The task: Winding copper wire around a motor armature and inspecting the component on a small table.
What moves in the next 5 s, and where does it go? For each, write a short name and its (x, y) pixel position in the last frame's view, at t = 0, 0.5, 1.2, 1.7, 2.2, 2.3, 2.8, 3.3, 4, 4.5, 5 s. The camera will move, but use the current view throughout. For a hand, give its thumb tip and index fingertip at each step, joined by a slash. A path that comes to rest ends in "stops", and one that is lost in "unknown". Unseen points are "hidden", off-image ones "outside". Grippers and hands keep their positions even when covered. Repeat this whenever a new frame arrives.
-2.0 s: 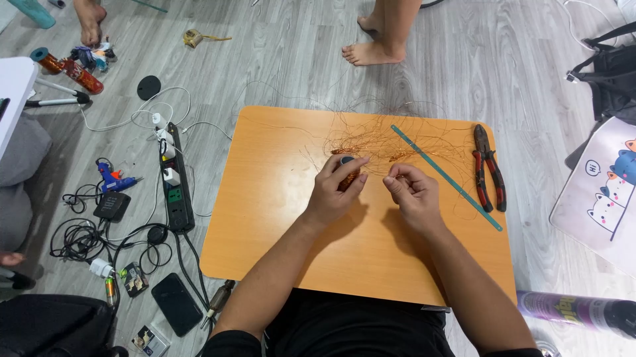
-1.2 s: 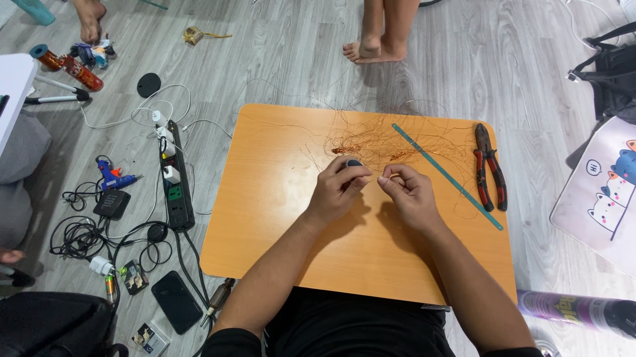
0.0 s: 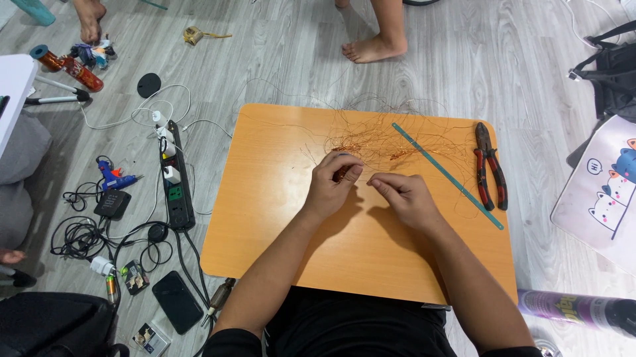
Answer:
copper wire spool with gray core: (341, 169) (353, 185) (351, 170) (351, 169) (352, 170) (354, 175) (352, 175) (354, 175) (352, 169) (343, 164) (351, 171)
left hand: (360, 166)/(361, 164) (361, 166)/(365, 163) (356, 174)/(338, 130) (367, 177)/(362, 152) (367, 177)/(365, 151) (367, 178)/(368, 157) (365, 182)/(367, 173) (365, 175)/(370, 166) (369, 179)/(372, 169) (363, 168)/(361, 158) (370, 181)/(366, 172)
right hand: (372, 180)/(364, 179) (379, 183)/(375, 180) (379, 177)/(372, 176) (378, 183)/(368, 176) (384, 175)/(375, 174) (389, 172)/(381, 171) (392, 168)/(384, 167) (393, 165)/(385, 164) (395, 166)/(387, 165) (375, 186)/(365, 185) (391, 167)/(381, 167)

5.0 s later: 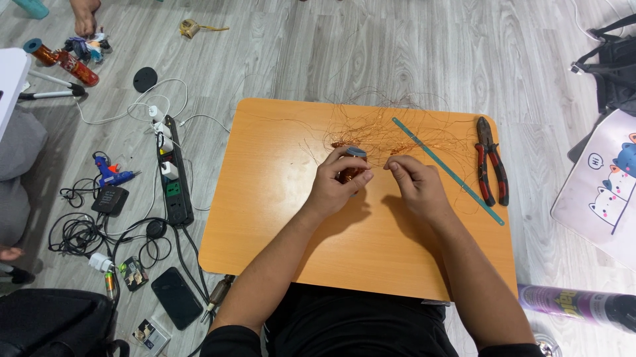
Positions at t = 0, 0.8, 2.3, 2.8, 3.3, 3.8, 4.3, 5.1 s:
copper wire spool with gray core: (351, 166) (341, 156) (348, 158) (348, 158) (350, 159) (346, 158) (342, 156) (347, 157)
left hand: (370, 176)/(366, 167) (362, 167)/(363, 163) stops
right hand: (391, 161)/(382, 162) (376, 180)/(367, 182) (377, 174)/(369, 167) (374, 173)/(368, 167) (383, 172)/(376, 168) (384, 176)/(379, 167) (371, 176)/(363, 172) (382, 175)/(378, 171)

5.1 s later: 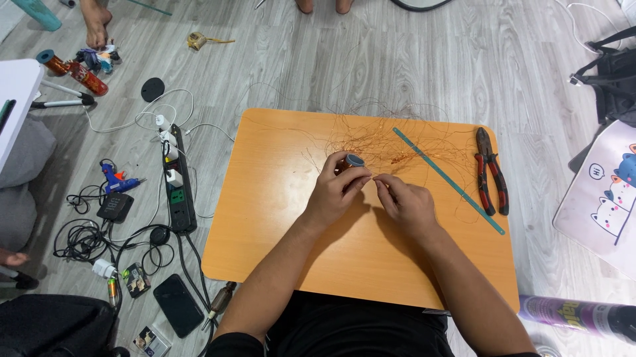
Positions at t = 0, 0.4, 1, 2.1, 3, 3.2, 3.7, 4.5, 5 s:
copper wire spool with gray core: (349, 166) (350, 166) (362, 182) (364, 190) (359, 187) (356, 178) (352, 171) (362, 181) (358, 175)
left hand: (365, 176)/(367, 173) (365, 178)/(366, 175) (365, 176)/(368, 161) (368, 174)/(372, 174) (372, 181)/(374, 175) (369, 177)/(370, 172) (363, 179)/(364, 174) (355, 170)/(363, 161) (348, 164)/(361, 158)
right hand: (383, 184)/(379, 180) (381, 185)/(374, 179) (384, 181)/(375, 177) (394, 179)/(384, 181) (399, 181)/(382, 181) (394, 182)/(382, 182) (373, 186)/(366, 183) (377, 183)/(373, 195) (380, 182)/(376, 197)

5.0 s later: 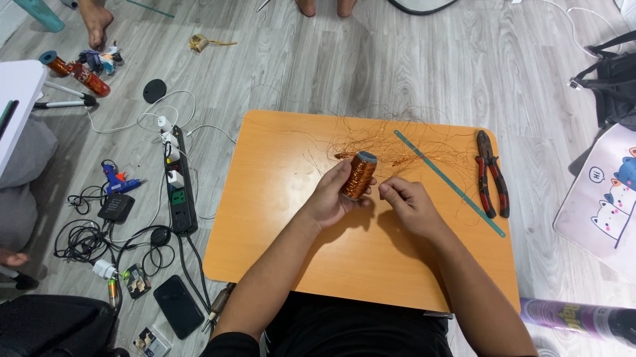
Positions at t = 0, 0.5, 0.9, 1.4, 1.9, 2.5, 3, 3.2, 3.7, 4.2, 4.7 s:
copper wire spool with gray core: (359, 177) (359, 184) (365, 208) (351, 178) (353, 174) (356, 189) (339, 189) (327, 183) (325, 176) (323, 174) (281, 163)
tangle of loose copper wire: (385, 150) (385, 150) (381, 157) (396, 176) (406, 168) (407, 164) (412, 160) (413, 161) (410, 163) (407, 162) (416, 160)
left hand: (349, 165)/(362, 159) (356, 176)/(360, 170) (374, 220)/(362, 190) (346, 164)/(357, 156) (362, 183)/(354, 156) (353, 173)/(359, 180) (324, 176)/(348, 175) (310, 170)/(336, 168) (306, 165)/(335, 173) (304, 157)/(335, 164) (262, 151)/(291, 146)
right hand: (381, 183)/(377, 198) (378, 186)/(378, 198) (376, 193)/(382, 196) (376, 190)/(370, 196) (377, 189)/(374, 183) (377, 188)/(374, 183) (390, 178)/(386, 173) (389, 179)/(385, 173) (392, 173)/(396, 165) (392, 173)/(393, 173) (411, 168)/(405, 160)

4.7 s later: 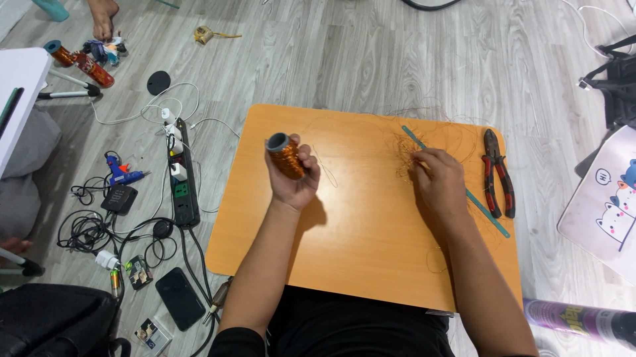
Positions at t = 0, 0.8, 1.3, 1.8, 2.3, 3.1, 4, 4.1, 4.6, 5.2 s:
copper wire spool with gray core: (286, 157) (197, 148) (79, 128) (2, 121) (78, 124) (319, 145) (348, 154) (343, 154) (364, 203) (351, 177)
tangle of loose copper wire: (422, 157) (439, 156) (439, 156) (422, 153) (412, 153) (418, 149) stops
left hand: (267, 144)/(296, 140) (175, 149)/(188, 131) (53, 145)/(59, 107) outside (50, 130)/(71, 88) (305, 124)/(328, 130) (337, 139)/(348, 142) (333, 138)/(346, 146) (366, 194)/(364, 193) (349, 160)/(361, 167)
right hand: (417, 165)/(412, 157) (445, 152)/(442, 146) (459, 158)/(450, 141) (445, 151)/(442, 140) (414, 150)/(423, 125) (385, 161)/(387, 179) (371, 192)/(351, 188) (369, 190)/(349, 184) (376, 179)/(397, 185) (369, 188)/(388, 203)

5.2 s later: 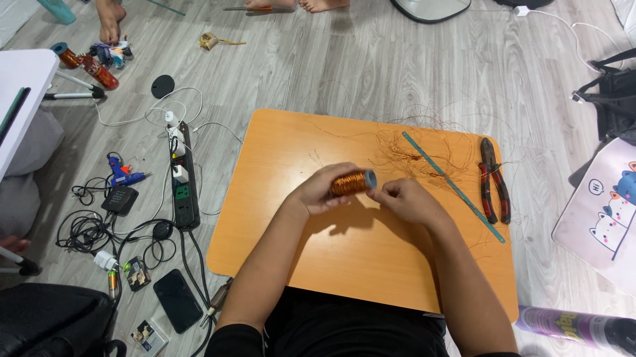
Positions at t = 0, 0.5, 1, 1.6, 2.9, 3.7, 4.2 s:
copper wire spool with gray core: (352, 182) (356, 163) (362, 196) (348, 158) (355, 170) (341, 162) (343, 166)
tangle of loose copper wire: (419, 160) (419, 173) (428, 169) (416, 177) (413, 172) (392, 169) (385, 167)
left hand: (350, 166)/(362, 173) (347, 153)/(356, 148) (369, 197)/(367, 189) (341, 150)/(347, 146) (351, 160)/(351, 144) (344, 156)/(329, 131) (356, 166)/(345, 142)
right hand: (369, 194)/(388, 209) (371, 191)/(355, 194) (375, 185)/(385, 192) (375, 190)/(362, 174) (376, 177)/(376, 170) (383, 175)/(390, 156) (391, 174)/(387, 159)

